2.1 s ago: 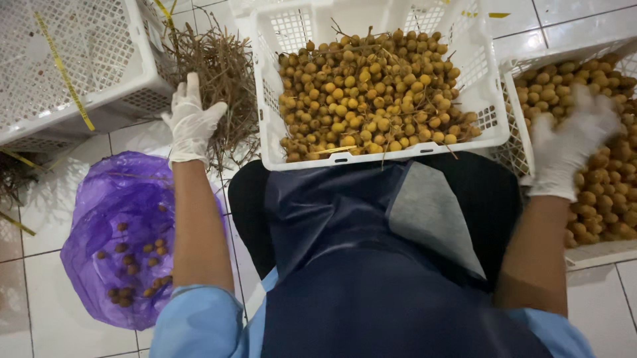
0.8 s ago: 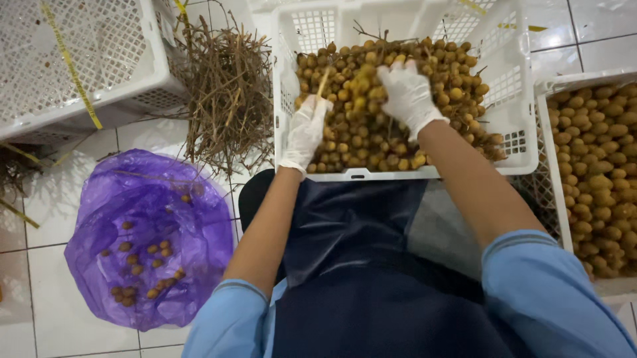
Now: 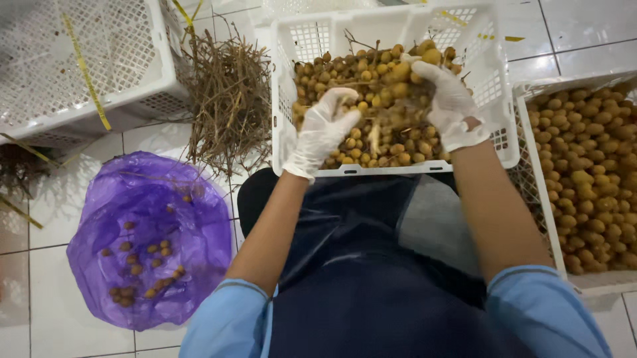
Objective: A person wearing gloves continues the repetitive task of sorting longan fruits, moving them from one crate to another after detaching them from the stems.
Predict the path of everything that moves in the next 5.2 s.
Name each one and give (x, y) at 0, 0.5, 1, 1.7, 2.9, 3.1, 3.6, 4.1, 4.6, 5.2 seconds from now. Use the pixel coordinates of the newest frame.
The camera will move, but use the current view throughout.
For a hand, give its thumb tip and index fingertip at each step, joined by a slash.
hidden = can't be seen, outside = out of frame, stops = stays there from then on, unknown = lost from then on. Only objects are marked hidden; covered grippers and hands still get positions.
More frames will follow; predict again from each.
white plastic crate of longans on stems: (390, 89) (390, 89) (390, 89) (390, 89) (390, 89) (378, 74) (390, 94) (398, 91) stops
longan branch bunch: (398, 89) (368, 88) (344, 98) (326, 115) (305, 106) (307, 112) (312, 119) (307, 130) (349, 53) (311, 79)
left hand: (359, 120)/(361, 104) (364, 90)/(349, 98) (310, 53)/(327, 76) (289, 87)/(297, 93) (272, 91)/(284, 103) (271, 89)/(284, 104) (279, 93)/(280, 89) (278, 99)/(283, 98) (276, 8)/(300, 36) (250, 53)/(269, 68)
right hand: (414, 71)/(408, 63) (388, 83)/(381, 82) (406, 104)/(405, 93) (359, 142)/(373, 138) (466, 118)/(466, 106) (380, 156)/(392, 149) (382, 176)/(391, 173) (359, 153)/(357, 146) (381, 129)/(374, 110) (369, 158)/(355, 138)

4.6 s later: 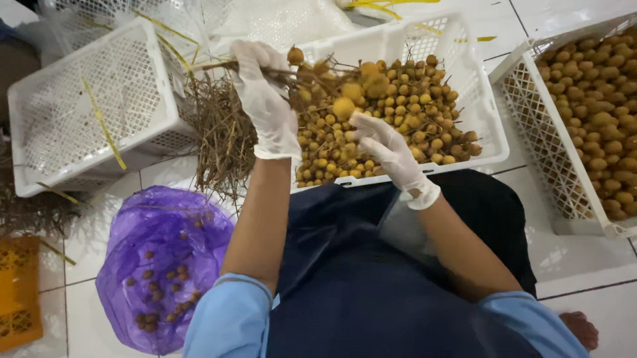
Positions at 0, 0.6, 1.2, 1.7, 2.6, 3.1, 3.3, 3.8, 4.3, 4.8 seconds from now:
longan branch bunch: (309, 82) (289, 106) (304, 122) (314, 137) (318, 138) (314, 146) (319, 156) (331, 168) (330, 163) (325, 181)
left hand: (240, 54)/(267, 73) (234, 91)/(253, 101) (240, 108)/(259, 116) (266, 106)/(284, 122) (279, 103)/(295, 118) (293, 120)/(281, 126) (302, 127)/(294, 138) (305, 134)/(306, 145) (315, 115)/(320, 132) (309, 132)/(319, 157)
right hand: (363, 143)/(355, 126) (356, 171)/(341, 154) (388, 135)/(380, 118) (353, 159)/(350, 147) (378, 159)/(363, 150) (609, 71)/(599, 82) (633, 80)/outside (353, 185)/(349, 155) (365, 172)/(358, 159) (374, 168)/(358, 161)

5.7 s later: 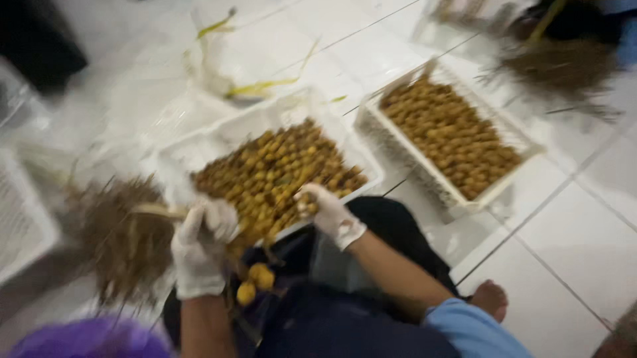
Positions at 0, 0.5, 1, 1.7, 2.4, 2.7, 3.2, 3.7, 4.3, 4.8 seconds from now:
longan branch bunch: (239, 251) (221, 247) (213, 250) (195, 253) (248, 243) (274, 242) (242, 237) (235, 239) (250, 216) (226, 237)
left hand: (196, 210)/(212, 232) (167, 216)/(194, 229) (145, 217)/(173, 235) (127, 234)/(161, 244) (212, 210)/(225, 232) (248, 211)/(254, 234) (220, 218)/(222, 224) (207, 225)/(208, 233) (228, 201)/(230, 205) (206, 211)/(219, 209)
right hand: (300, 191)/(300, 195) (276, 257)/(272, 252) (287, 204)/(280, 197) (421, 123)/(426, 104) (276, 187)/(278, 188) (306, 165)/(310, 167) (428, 102)/(422, 104) (438, 148)/(477, 147) (404, 110)/(403, 95) (250, 219)/(237, 196)

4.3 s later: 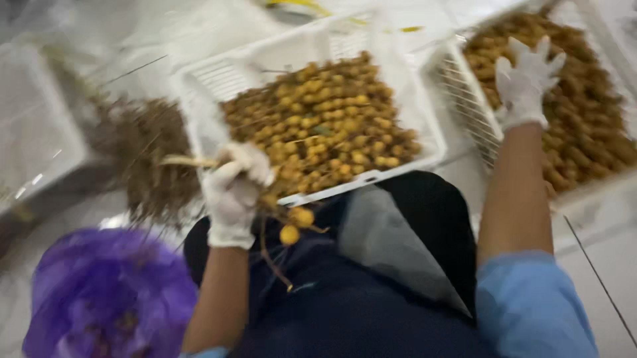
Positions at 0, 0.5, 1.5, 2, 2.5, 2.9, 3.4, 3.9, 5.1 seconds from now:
white plastic crate of longans on stems: (311, 113) (311, 113) (311, 113) (311, 113) (311, 113) (311, 113) (327, 106) (329, 94) (311, 99)
longan branch bunch: (267, 195) (236, 215) (202, 212) (193, 221) (207, 213) (216, 208) (170, 226) (173, 203) (176, 199)
left hand: (242, 173)/(244, 177) (215, 182)/(230, 181) (184, 173)/(196, 176) (184, 184)/(194, 189) (214, 258)/(210, 245) (192, 181)/(205, 187) (146, 190)/(159, 194) (135, 175)/(150, 180) (110, 174)/(130, 179)
right hand: (499, 69)/(504, 45) (268, 191)/(256, 161) (273, 182)/(257, 164) (245, 202)/(242, 184) (104, 304)/(95, 284) (240, 166)/(253, 168) (318, 194)/(320, 191) (303, 171)/(310, 175) (286, 143)/(284, 135)

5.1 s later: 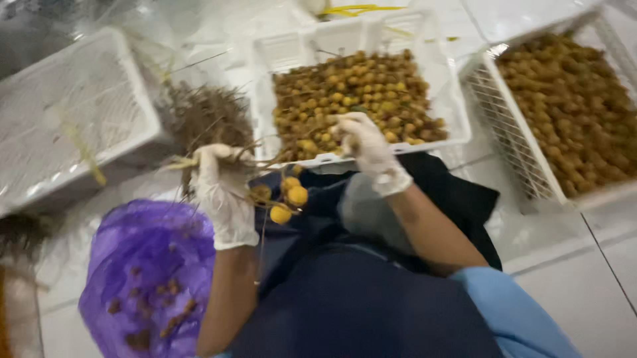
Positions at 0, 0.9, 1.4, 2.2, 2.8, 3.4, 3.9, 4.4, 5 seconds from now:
longan branch bunch: (261, 177) (272, 169) (282, 167) (256, 173) (270, 173) (255, 180) (218, 189) (225, 194) (229, 117)
left hand: (209, 154)/(224, 159) (233, 158)/(248, 157) (249, 159)/(262, 157) (219, 158)/(230, 158) (239, 158)/(249, 160) (221, 167)/(237, 167) (175, 181)/(198, 180) (211, 160)/(210, 159) (255, 131)/(234, 133)
right hand: (341, 131)/(337, 125) (312, 196)/(303, 186) (324, 177)/(323, 183) (316, 193)/(306, 183) (320, 185)/(313, 175) (504, 85)/(480, 107) (483, 104)/(501, 86) (350, 175)/(346, 164) (358, 175)/(356, 169)

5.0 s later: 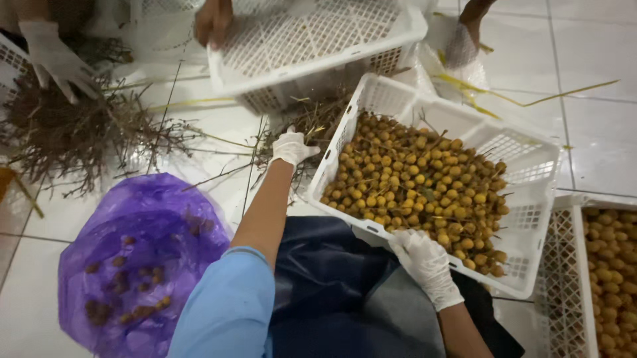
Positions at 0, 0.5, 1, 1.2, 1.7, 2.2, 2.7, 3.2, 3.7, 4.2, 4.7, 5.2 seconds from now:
longan branch bunch: (311, 129) hidden hidden hidden hidden (249, 207) (340, 230) (341, 228) (350, 243) (193, 138) hidden hidden
left hand: (326, 156)/(305, 144) (299, 177)/(278, 181) (248, 194)/(242, 199) (224, 164)/(199, 174) (198, 145)/(191, 163) (201, 163)/(229, 187) (296, 183)/(321, 208) (295, 196)/(320, 216) (323, 208)/(338, 228) (219, 137)/(172, 117) (266, 184)/(226, 158) (376, 209)/(368, 176)
right hand: (394, 254)/(396, 246) (390, 254)/(395, 243) outside outside outside unknown

